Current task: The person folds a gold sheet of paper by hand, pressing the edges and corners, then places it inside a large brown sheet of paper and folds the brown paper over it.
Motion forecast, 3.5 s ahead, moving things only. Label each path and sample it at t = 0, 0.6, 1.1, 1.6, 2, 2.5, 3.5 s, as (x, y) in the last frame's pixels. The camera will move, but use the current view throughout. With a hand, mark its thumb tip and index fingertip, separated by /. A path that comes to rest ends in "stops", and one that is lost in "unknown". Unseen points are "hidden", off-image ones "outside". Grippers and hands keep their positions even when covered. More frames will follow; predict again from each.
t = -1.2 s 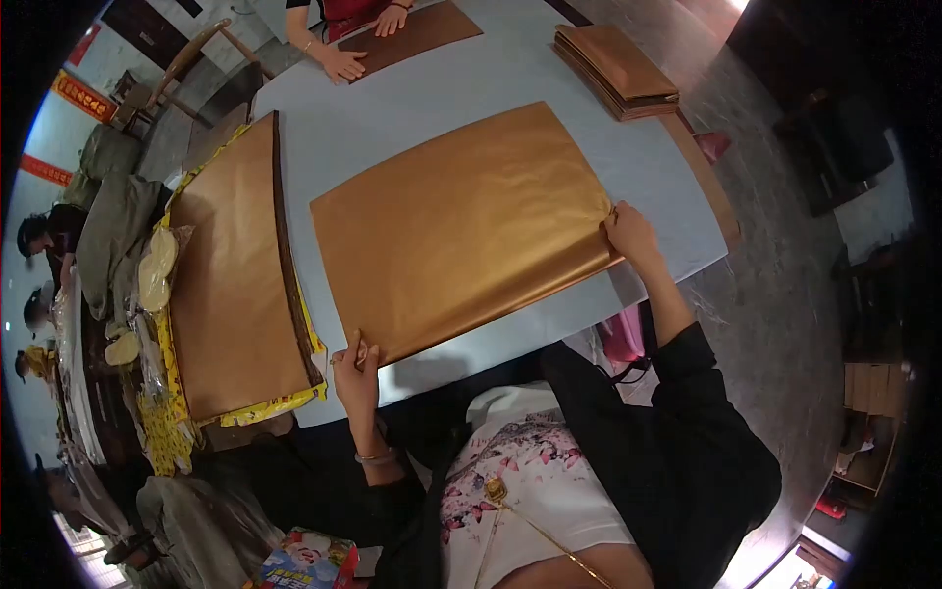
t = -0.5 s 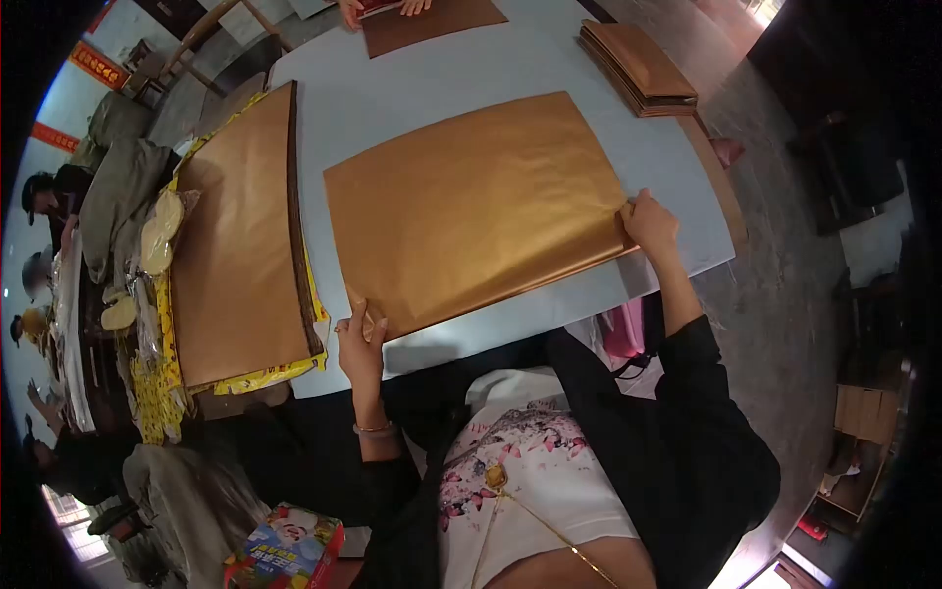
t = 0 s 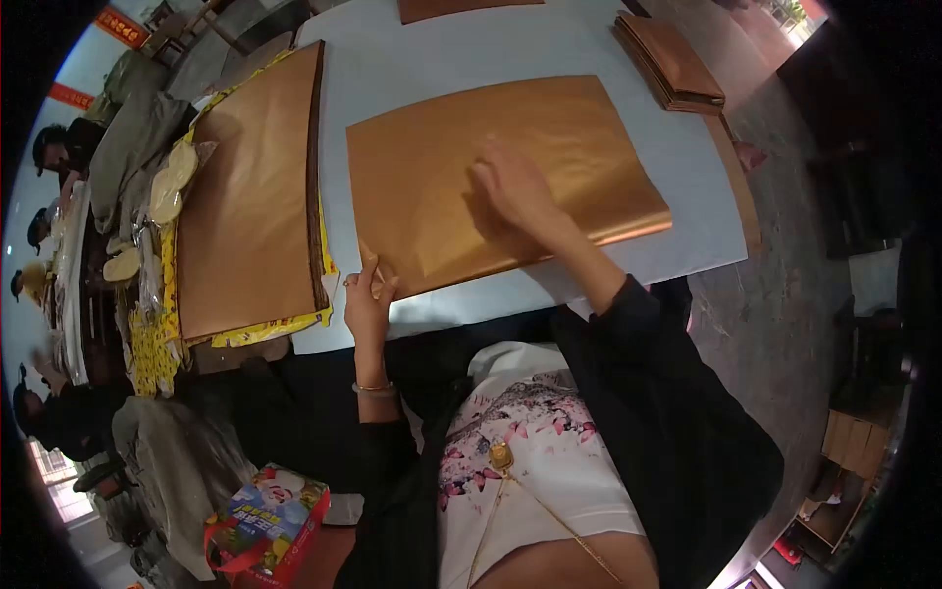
right hand: (481, 170)/(482, 148) (368, 260)/(374, 222) (404, 248)/(414, 209) (472, 227)/(486, 190) (533, 212)/(550, 180) (610, 197)/(627, 174) (429, 228)/(424, 195)

